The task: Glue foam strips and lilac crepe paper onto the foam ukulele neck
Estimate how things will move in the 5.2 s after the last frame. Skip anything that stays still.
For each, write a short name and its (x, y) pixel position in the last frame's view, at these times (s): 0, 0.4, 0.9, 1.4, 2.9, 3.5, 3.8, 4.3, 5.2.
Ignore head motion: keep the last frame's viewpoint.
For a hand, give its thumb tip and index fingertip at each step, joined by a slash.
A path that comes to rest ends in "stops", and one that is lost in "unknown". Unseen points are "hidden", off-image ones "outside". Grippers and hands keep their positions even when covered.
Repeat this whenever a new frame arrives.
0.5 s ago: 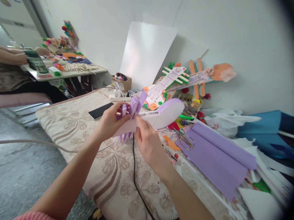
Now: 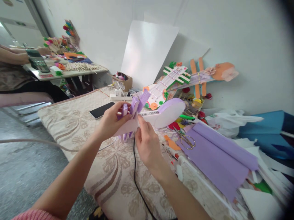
white foam ukulele neck with lilac crepe paper: (147, 118) (148, 118) (148, 118) (147, 119) (148, 118) (150, 123) (153, 128) (155, 130) (160, 131)
white hot glue gun: (179, 166) (179, 166) (179, 166) (179, 166) (179, 166) (179, 166) (179, 166) (179, 166) (178, 160)
left hand: (131, 115)/(131, 107) (131, 115)/(131, 107) (131, 118)/(131, 108) (130, 118)/(131, 108) (131, 118)/(130, 108) (132, 120)/(130, 109) (134, 124)/(131, 112) (135, 127)/(133, 114) (139, 127)/(137, 114)
right hand: (141, 129)/(137, 115) (142, 128)/(137, 115) (142, 131)/(139, 116) (139, 131)/(136, 116) (135, 138)/(143, 119) (152, 166)/(147, 157) (150, 168)/(144, 164) (168, 159)/(157, 161) (175, 171)/(180, 165)

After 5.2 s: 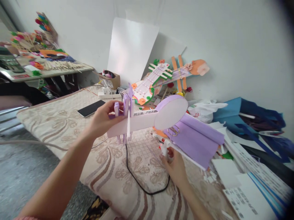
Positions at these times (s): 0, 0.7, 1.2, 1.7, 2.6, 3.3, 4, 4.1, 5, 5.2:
white foam ukulele neck with lilac crepe paper: (144, 119) (156, 122) (159, 124) (161, 124) (164, 130) (165, 133) (168, 133) (169, 133) (172, 130) (170, 129)
white hot glue gun: (164, 145) (184, 159) (186, 159) (180, 158) (179, 153) (184, 144) (184, 144) (184, 144) hidden hidden
left hand: (125, 117)/(123, 106) (137, 119)/(136, 111) (140, 123)/(138, 113) (145, 125)/(142, 114) (148, 136)/(145, 124) (147, 140)/(147, 128) (146, 148)/(148, 133) (148, 147)/(149, 131) (164, 151)/(165, 125) (159, 148)/(160, 124)
right hand: (162, 153)/(166, 149) (173, 165)/(171, 161) (177, 169)/(172, 167) (173, 168)/(170, 161) (180, 174)/(180, 163) unknown

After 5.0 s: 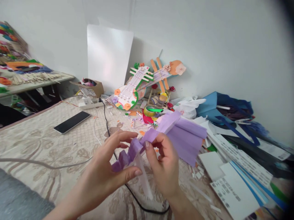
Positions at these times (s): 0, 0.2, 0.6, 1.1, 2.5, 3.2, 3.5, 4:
white foam ukulele neck with lilac crepe paper: (146, 140) (145, 139) (145, 139) (144, 141) (130, 149) (121, 150) (117, 147) (114, 147)
left hand: (139, 165)/(137, 137) (135, 161)/(133, 136) (134, 160)/(135, 139) (130, 164)/(132, 140) (125, 190)/(118, 155) (123, 203)/(115, 158) (118, 206)/(114, 161) (107, 154)/(114, 144)
right hand: (148, 143)/(146, 144) (147, 142)/(147, 143) (147, 142)/(148, 144) (145, 151)/(147, 138) (159, 162)/(140, 149) (150, 167)/(142, 148) (136, 152)/(133, 144) (133, 145)/(130, 140)

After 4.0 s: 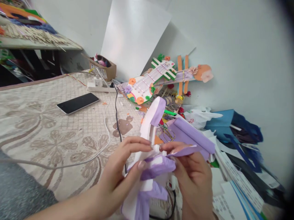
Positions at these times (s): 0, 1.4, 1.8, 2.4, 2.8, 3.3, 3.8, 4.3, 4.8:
white foam ukulele neck with lilac crepe paper: (148, 155) (148, 162) (148, 164) (147, 163) (147, 164) (146, 165) (148, 164) (148, 165) (147, 166)
left hand: (140, 163)/(153, 154) (165, 151)/(167, 153) (156, 148)/(162, 154) (158, 152)/(162, 155) (161, 151)/(163, 155) (151, 149)/(157, 155) (150, 152)/(159, 154) (158, 153)/(163, 155) (157, 153)/(162, 161)
right hand: (169, 158)/(170, 153) (165, 148)/(165, 148) (165, 149)/(165, 150) (165, 148)/(164, 147) (163, 146)/(165, 144) (166, 150)/(164, 150) (164, 153)/(165, 151) (166, 149)/(167, 147) (167, 151)/(167, 150)

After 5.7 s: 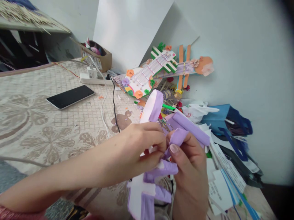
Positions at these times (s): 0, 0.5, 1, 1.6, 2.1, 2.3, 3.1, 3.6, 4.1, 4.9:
left hand: (160, 151)/(162, 158) (163, 152)/(161, 161) (161, 157)/(163, 164) (157, 157)/(162, 161) (162, 162)/(164, 165) (162, 161)/(164, 166) (156, 161)/(162, 164) (152, 163)/(161, 162) (157, 165)/(159, 169) (160, 164)/(162, 165)
right hand: (170, 144)/(171, 141) (178, 153)/(170, 151) (182, 162)/(174, 160) (183, 158)/(184, 162) (182, 150)/(179, 153) (181, 152)/(181, 152) (182, 151)/(182, 153) (184, 151)/(183, 152) (183, 152)/(183, 153) (179, 148)/(182, 152)

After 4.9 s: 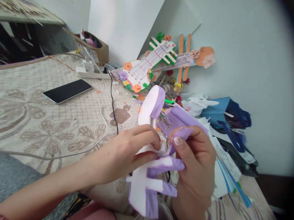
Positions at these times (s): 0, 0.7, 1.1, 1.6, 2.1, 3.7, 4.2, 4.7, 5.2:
white foam ukulele neck with lilac crepe paper: (148, 160) (148, 160) (149, 160) (151, 160) (154, 155) (147, 144) (142, 139) (150, 119) (146, 111)
left hand: (155, 152)/(157, 153) (159, 151)/(161, 152) (159, 153)/(160, 153) (159, 151)/(173, 145) (153, 145)/(169, 131) (134, 155)/(143, 137) (144, 122)/(140, 133) (160, 112)/(155, 93) (146, 125)/(138, 83)
right hand: (174, 136)/(177, 140) (173, 136)/(176, 138) (169, 131)/(172, 134) (186, 131)/(176, 132) (214, 157)/(183, 143) (153, 141)/(142, 130) (148, 143)/(138, 137) (169, 145)/(169, 130) (161, 149)/(156, 141)

